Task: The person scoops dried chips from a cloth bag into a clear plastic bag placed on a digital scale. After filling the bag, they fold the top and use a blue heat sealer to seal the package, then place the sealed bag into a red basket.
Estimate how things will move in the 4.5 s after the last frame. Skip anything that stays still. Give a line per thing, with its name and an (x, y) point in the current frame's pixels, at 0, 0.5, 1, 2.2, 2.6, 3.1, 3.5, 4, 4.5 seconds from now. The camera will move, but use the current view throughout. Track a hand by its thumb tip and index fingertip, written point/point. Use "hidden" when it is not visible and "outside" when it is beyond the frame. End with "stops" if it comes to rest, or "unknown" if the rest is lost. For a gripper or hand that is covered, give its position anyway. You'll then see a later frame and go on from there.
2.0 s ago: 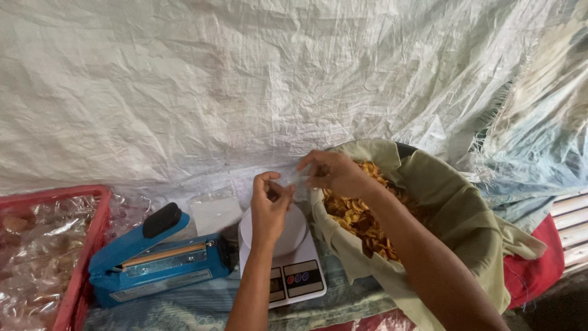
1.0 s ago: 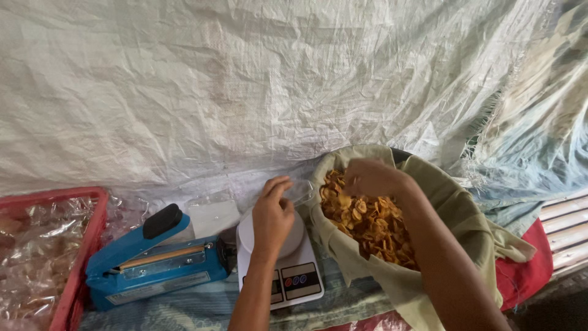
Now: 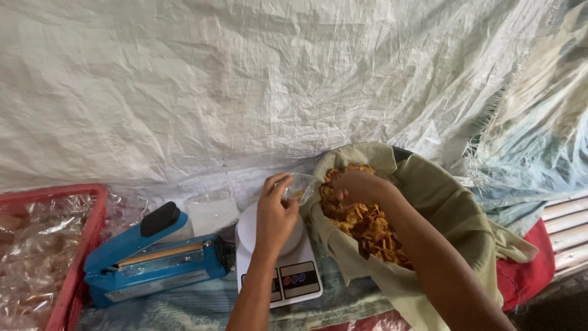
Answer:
left hand: (290, 199)/(292, 178) (280, 196)/(282, 172) (285, 199)/(287, 177) (286, 198)/(287, 177) (290, 201)/(289, 179) (269, 182)/(268, 163) (308, 209)/(298, 174) (310, 204)/(310, 198) (310, 205)/(308, 193)
right hand: (344, 206)/(337, 198) (348, 199)/(336, 190) (348, 200)/(345, 198) (333, 185)/(333, 186) (297, 192)/(299, 187) (306, 192)/(305, 186) (311, 179)/(317, 168) (346, 155)/(354, 148) (350, 203)/(347, 203)

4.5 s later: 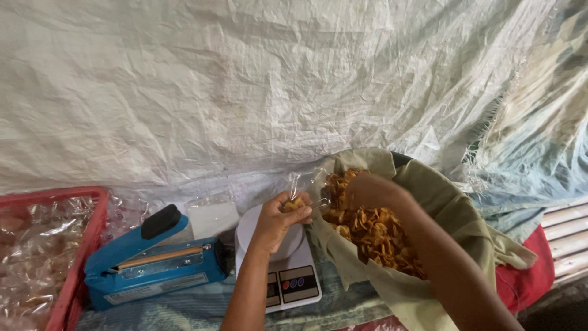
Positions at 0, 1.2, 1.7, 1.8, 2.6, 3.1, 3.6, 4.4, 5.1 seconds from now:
small clear plastic bag: (302, 191) (304, 194) (294, 186) (296, 187) (307, 191) (305, 183) (307, 188) (313, 189) (324, 199)
left hand: (308, 209)/(306, 197) (313, 211)/(313, 199) (304, 206)/(301, 192) (306, 207)/(303, 193) (311, 210)/(309, 195) (300, 200)/(301, 186) (304, 201)/(304, 190) (307, 202)/(308, 191) (319, 211)/(318, 195)
right hand: (348, 207)/(344, 207) (291, 181)/(302, 180) (343, 205)/(342, 199) (343, 198)/(345, 196) (330, 190)/(330, 187) (350, 197)/(352, 169) (357, 201)/(351, 172) (381, 203)/(384, 203) (365, 149)/(364, 142)

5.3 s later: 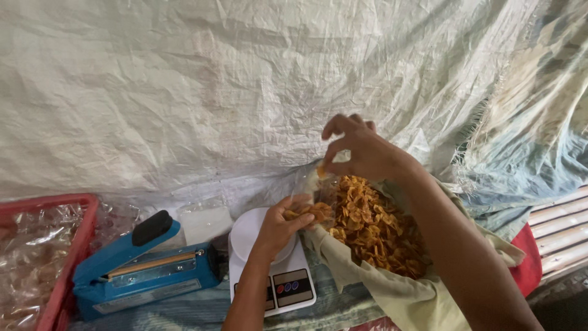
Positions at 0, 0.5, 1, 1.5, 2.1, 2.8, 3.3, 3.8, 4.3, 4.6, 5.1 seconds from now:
small clear plastic bag: (312, 202) (313, 202) (313, 198) (310, 198) (303, 195) (314, 201) (315, 201) (314, 199) (314, 201) (314, 200) (310, 196)
left hand: (312, 216)/(311, 197) (315, 218)/(312, 197) (312, 212)/(313, 201) (309, 211)/(307, 199) (303, 207)/(303, 196) (316, 219)/(314, 200) (314, 217)/(312, 201) (311, 214)/(312, 202) (314, 216)/(313, 201) (312, 215)/(310, 199) (307, 211)/(305, 198)
right hand: (325, 175)/(328, 169) (329, 195)/(327, 187) (387, 230)/(376, 215) (364, 191)/(356, 184) (350, 221)/(357, 214) (337, 168)/(338, 161) (347, 158)/(347, 157) (363, 195)/(365, 198) (326, 162)/(328, 157) (322, 174)/(325, 178) (361, 186)/(364, 184)

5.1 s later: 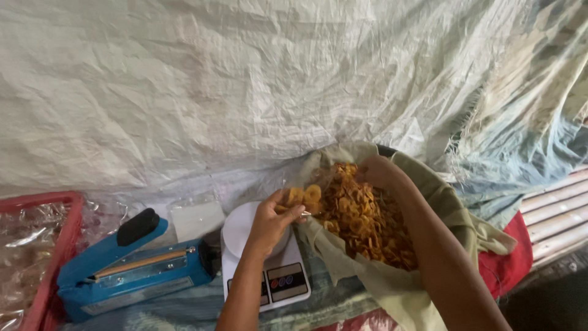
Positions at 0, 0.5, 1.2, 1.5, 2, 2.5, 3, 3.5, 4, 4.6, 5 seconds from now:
small clear plastic bag: (305, 192) (311, 194) (311, 194) (311, 195) (316, 195) (315, 197) (319, 199) (317, 198) (320, 198) (322, 197) (317, 201)
left hand: (302, 208)/(300, 194) (306, 208)/(304, 193) (308, 209)/(307, 196) (308, 209)/(306, 196) (312, 212)/(310, 197) (310, 210)/(308, 195) (317, 217)/(313, 195) (314, 214)/(310, 193) (316, 214)/(314, 190) (320, 216)/(316, 191) (309, 204)/(316, 195)
right hand: (356, 180)/(359, 178) (356, 239)/(344, 199) (372, 251)/(361, 215) (356, 200)/(353, 168) (390, 235)/(388, 225) (384, 199)/(386, 196) (341, 171)/(336, 163) (329, 176)/(322, 172) (386, 211)/(382, 213) (354, 162)/(350, 153) (337, 188)/(330, 184)

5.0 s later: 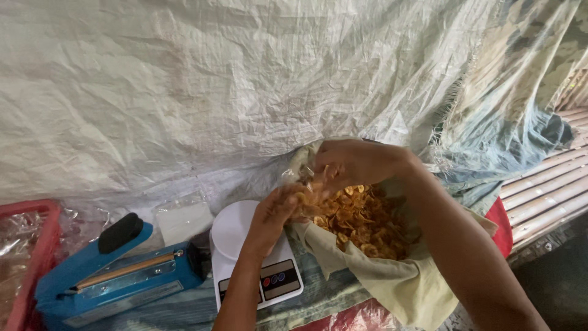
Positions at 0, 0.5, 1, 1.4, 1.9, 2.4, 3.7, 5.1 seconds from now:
small clear plastic bag: (303, 196) (311, 194) (314, 194) (310, 194) (308, 193) (297, 189) (291, 192) (237, 231)
left hand: (295, 199)/(302, 190) (309, 212)/(305, 195) (305, 206)/(304, 190) (303, 205)/(304, 191) (299, 203)/(299, 188) (292, 198)/(292, 187) (287, 200)/(291, 189) (199, 187)/(209, 181)
right hand: (322, 181)/(316, 178) (323, 169)/(321, 161) (364, 223)/(363, 216) (367, 250)/(365, 241) (341, 162)/(339, 161) (341, 179)/(345, 175) (294, 165)/(291, 153) (272, 240)/(254, 237)

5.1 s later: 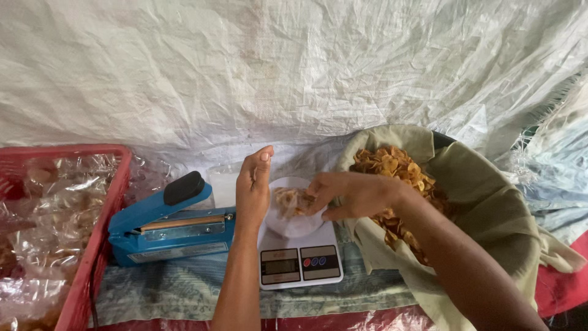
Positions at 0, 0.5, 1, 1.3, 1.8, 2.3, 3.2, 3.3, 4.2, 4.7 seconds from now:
small clear plastic bag: (293, 205) (302, 207) (302, 207) (302, 207) (307, 205) (296, 205) (304, 205) stops
left hand: (265, 156)/(273, 152) (265, 157)/(272, 152) (296, 174)/(289, 151) (307, 243)/(306, 189) (295, 209)/(293, 195) (289, 211)/(299, 187) (292, 222)/(300, 189) (293, 218)/(301, 189) (303, 202)/(293, 171) (296, 184)/(290, 160)
right hand: (326, 221)/(308, 215) (328, 150)/(325, 144) (385, 178)/(385, 171) (391, 192)/(383, 170) (339, 208)/(343, 206) (313, 229)/(300, 209) (391, 160)/(398, 156) (381, 160)/(383, 155) (355, 195)/(354, 191) (387, 196)/(387, 188)

